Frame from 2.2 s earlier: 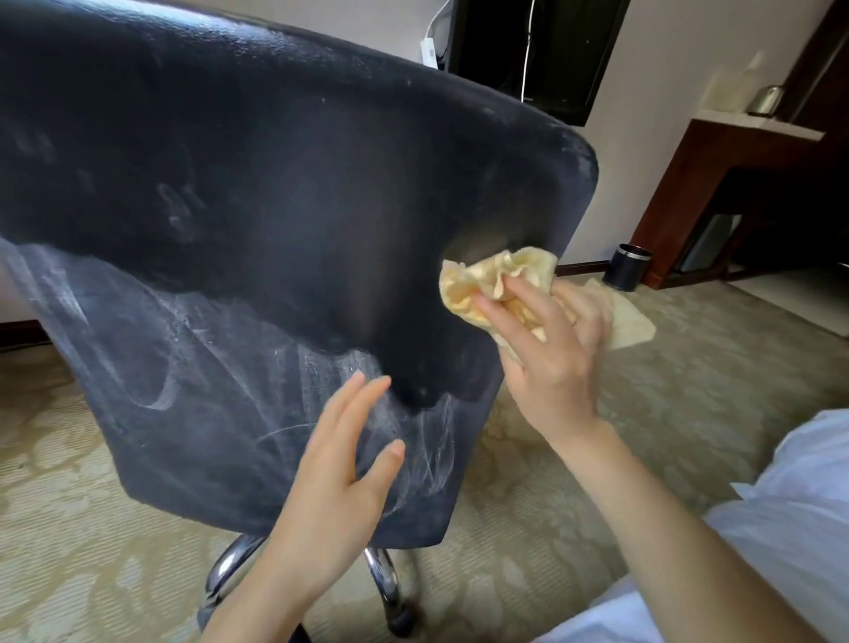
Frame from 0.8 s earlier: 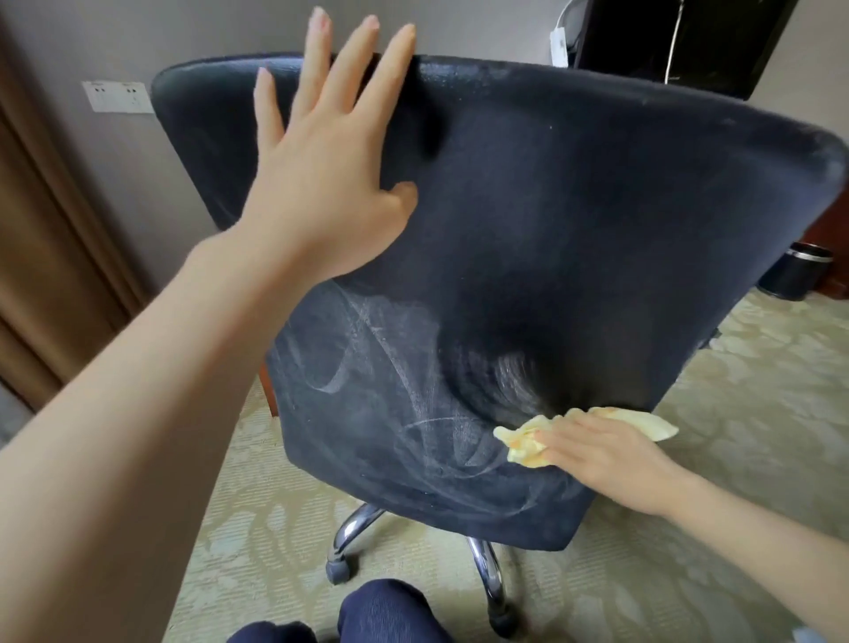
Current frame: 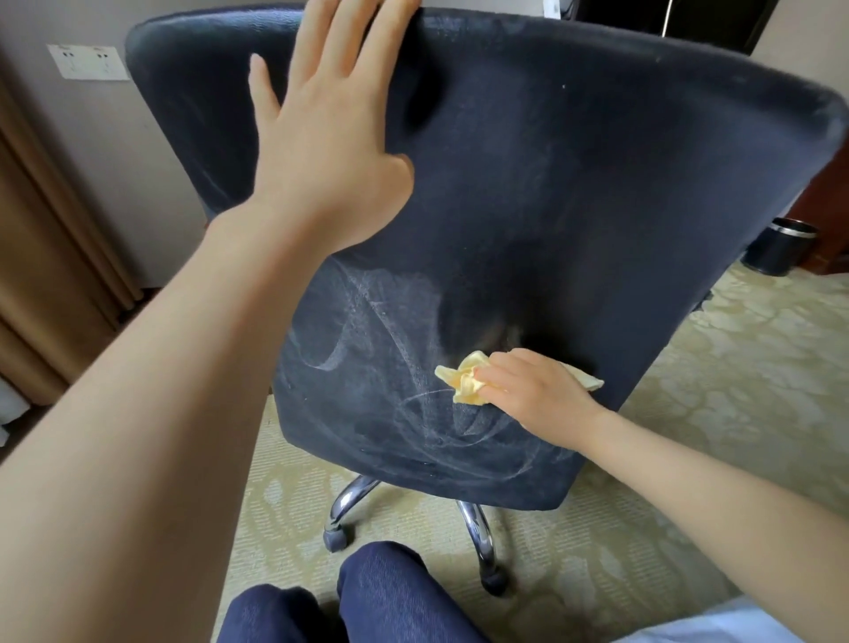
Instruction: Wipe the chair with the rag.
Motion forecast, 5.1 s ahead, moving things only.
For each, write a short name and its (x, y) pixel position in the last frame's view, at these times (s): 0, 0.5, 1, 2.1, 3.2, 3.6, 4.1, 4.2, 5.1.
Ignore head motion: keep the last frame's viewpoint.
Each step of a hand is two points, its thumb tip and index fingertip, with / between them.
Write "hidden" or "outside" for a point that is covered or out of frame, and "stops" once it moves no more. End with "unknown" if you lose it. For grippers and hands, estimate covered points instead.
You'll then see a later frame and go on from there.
yellow rag: (484, 378) (494, 286) (427, 342) (315, 331) (222, 254) (391, 357) (262, 174) (218, 157) (325, 328)
left hand: (383, 153)/outside (396, 168)/(418, 3) (362, 264)/(319, 156) (277, 351)/(232, 290) (284, 361)/(250, 299) (280, 358)/(249, 301) (292, 358)/(255, 304) (293, 357)/(260, 300) (329, 404)/(294, 343)
right hand: (512, 394)/(503, 406) (519, 285)/(503, 276) (444, 365)/(443, 376) (320, 346)/(311, 341) (254, 271)/(240, 257) (421, 370)/(418, 365) (287, 148)/(305, 175) (234, 140)/(250, 151) (342, 349)/(323, 340)

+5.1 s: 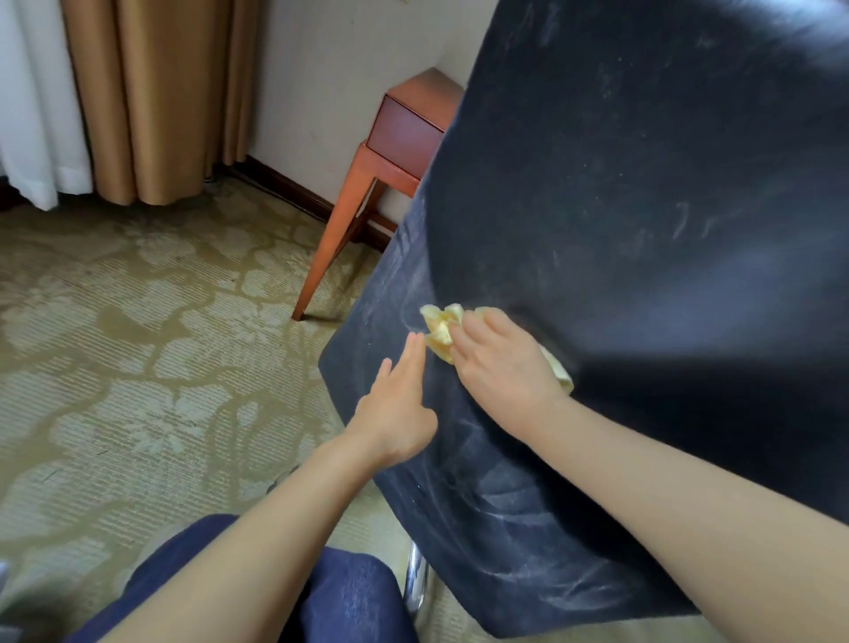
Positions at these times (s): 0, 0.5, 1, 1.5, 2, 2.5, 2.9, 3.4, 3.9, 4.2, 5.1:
yellow rag: (458, 334) (563, 499) (825, 479) (599, 541) (806, 526) (586, 527) (653, 597) (743, 562) (609, 602) (751, 514) (444, 176)
left hand: (414, 413)/(417, 326) (439, 511)/(457, 404) (604, 519)/(599, 396) (571, 515)/(619, 404) (582, 519)/(613, 408) (559, 520)/(609, 412) (559, 518)/(604, 410) (566, 522)/(612, 415) (566, 526)/(616, 420) (583, 532)/(634, 433) (373, 305)/(383, 253)
right hand: (463, 367)/(445, 342) (595, 541)/(566, 508) outside/(836, 489) (616, 561)/(603, 537) (848, 559)/(806, 538) (603, 557)/(592, 536) (687, 623)/(666, 594) (761, 585)/(757, 575) (629, 640)/(621, 610) (791, 553)/(765, 530) (463, 205)/(444, 174)

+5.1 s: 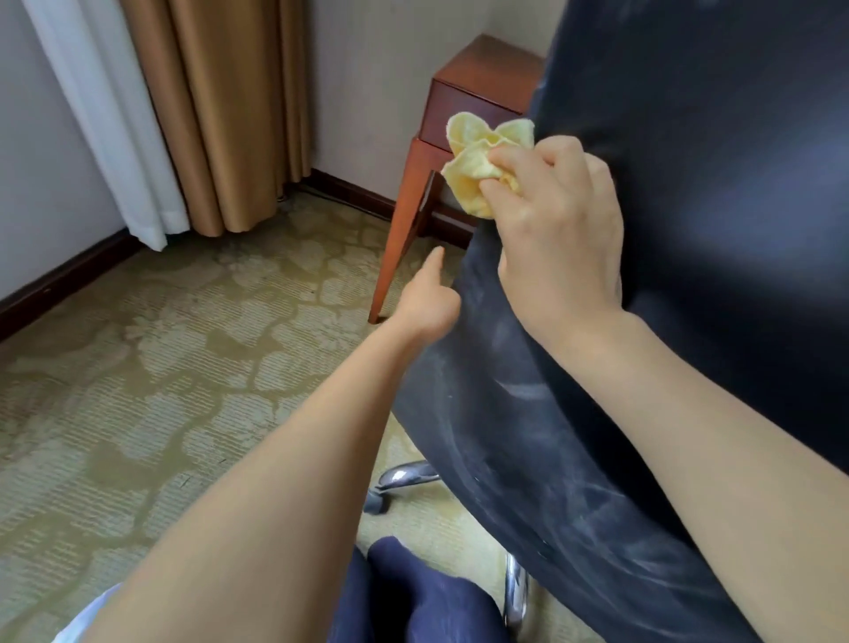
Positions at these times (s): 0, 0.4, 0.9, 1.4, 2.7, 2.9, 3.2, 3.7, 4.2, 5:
yellow rag: (484, 162) (434, 277) (529, 424) (474, 142) (559, 462) (661, 508) (784, 521) (794, 524) outside (819, 591)
left hand: (434, 309)/(438, 252) (423, 337)/(441, 302) (422, 352)/(440, 290) (417, 361)/(435, 294) (448, 365)/(433, 280) (476, 398)/(447, 306) (571, 500)/(658, 409) (629, 484)/(737, 469) (755, 551)/(793, 527) (816, 575)/outside
right hand: (510, 191)/(485, 160) (451, 312)/(442, 301) (574, 462)/(548, 446) (507, 188)/(502, 159) (598, 507)/(568, 478) (716, 535)/(673, 499) (769, 562)/(790, 526) outside (838, 538)/outside outside

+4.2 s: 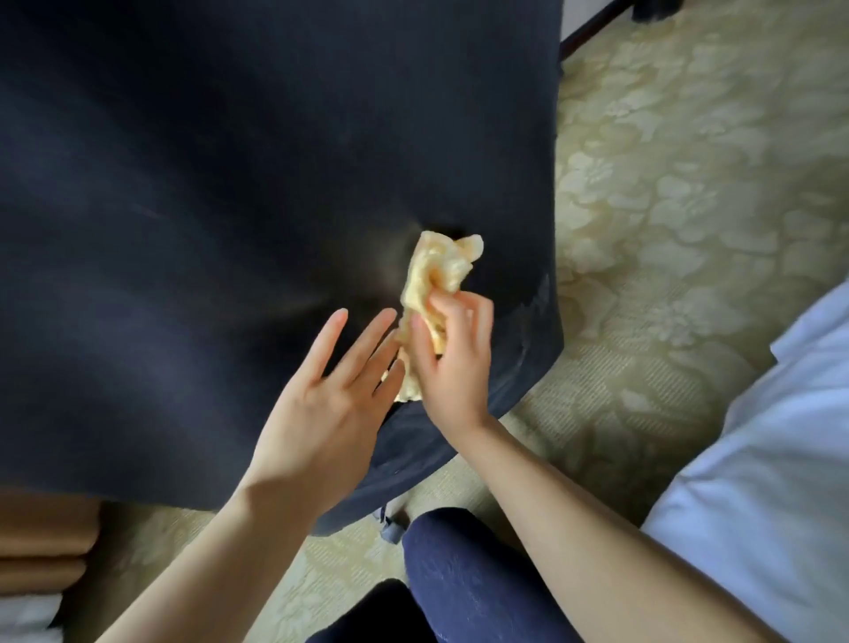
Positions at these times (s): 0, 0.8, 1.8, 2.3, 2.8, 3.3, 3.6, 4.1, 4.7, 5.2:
yellow rag: (431, 298) (534, 297) (495, 361) (514, 223) (521, 359) (466, 352) (483, 293) (505, 365) (456, 322) (438, 321)
left hand: (371, 402)/(399, 344) (470, 328)/(515, 263) (476, 318)/(510, 258) (433, 370)/(461, 302) (411, 364)/(455, 308) (412, 363)/(455, 308) (390, 375)/(440, 319) (356, 391)/(411, 339) (360, 394)/(414, 349) (319, 411)/(380, 372)
right hand: (429, 315)/(439, 292) (548, 262)/(546, 254) (512, 338)/(513, 325) (498, 235)/(508, 222) (521, 341)/(534, 330) (463, 347)/(468, 325) (470, 310)/(483, 285) (511, 339)/(520, 343) (431, 356)/(450, 319) (442, 335)/(410, 332)

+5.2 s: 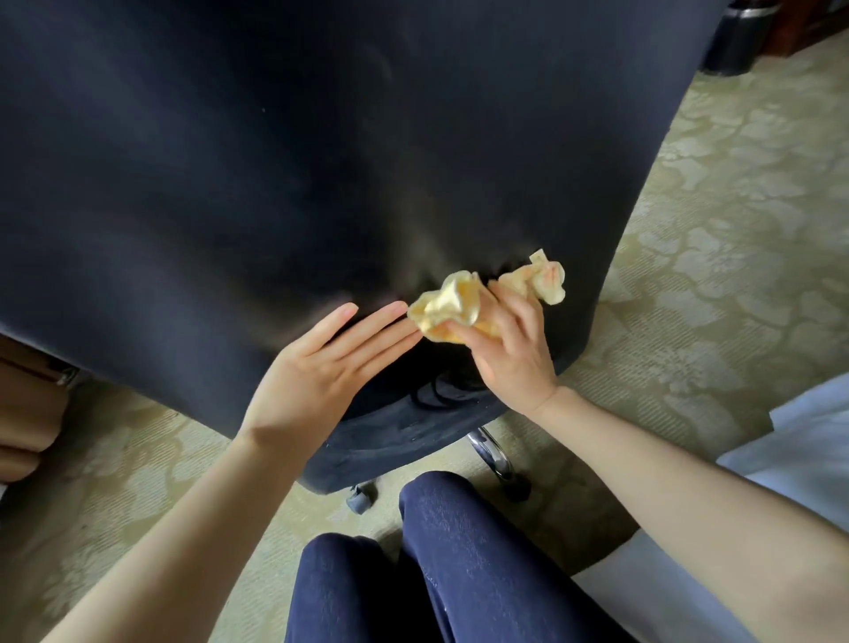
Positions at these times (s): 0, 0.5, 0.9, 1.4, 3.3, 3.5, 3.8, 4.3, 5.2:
yellow rag: (475, 302) (444, 387) (303, 357) (114, 378) hidden (285, 431) (405, 434) (287, 425) (352, 455)
left hand: (342, 371)/(417, 341) (279, 400)/(341, 343) (231, 457)/(216, 375) (233, 517)/(153, 488) (185, 457)/(148, 437) (252, 498)/(215, 479) (298, 513)/(258, 488) (306, 537)/(280, 511) (297, 551)/(301, 569)
right hand: (474, 318)/(446, 309) (469, 388)/(447, 394) (326, 361)/(319, 366) (146, 408)/(142, 398) unknown

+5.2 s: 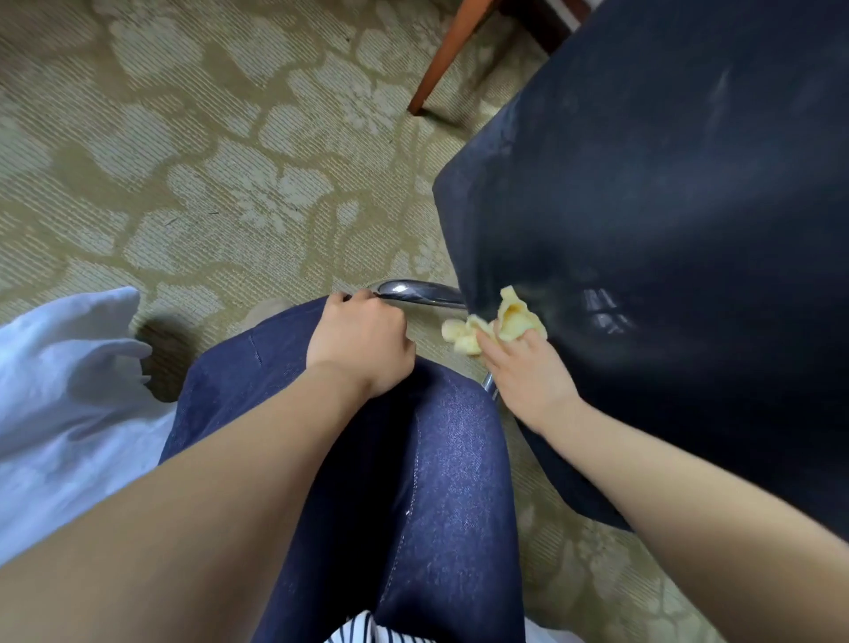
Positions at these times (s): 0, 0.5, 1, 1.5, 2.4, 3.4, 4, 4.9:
yellow rag: (495, 326) (584, 396) (566, 276) (570, 434) (586, 368) outside (665, 290) (530, 112)
left hand: (403, 327)/(386, 341) (399, 331)/(379, 342) (405, 334)/(392, 339) (405, 333)/(389, 335) (556, 304)/(576, 319) (668, 417)/(677, 395) (431, 303)/(443, 279) (405, 300)/(397, 288)
right hand: (497, 370)/(476, 339) (598, 431)/(564, 388) (565, 318)/(540, 273) (584, 469)/(564, 455) (695, 348)/(587, 330) outside (614, 298)/(585, 312) (487, 126)/(479, 120)

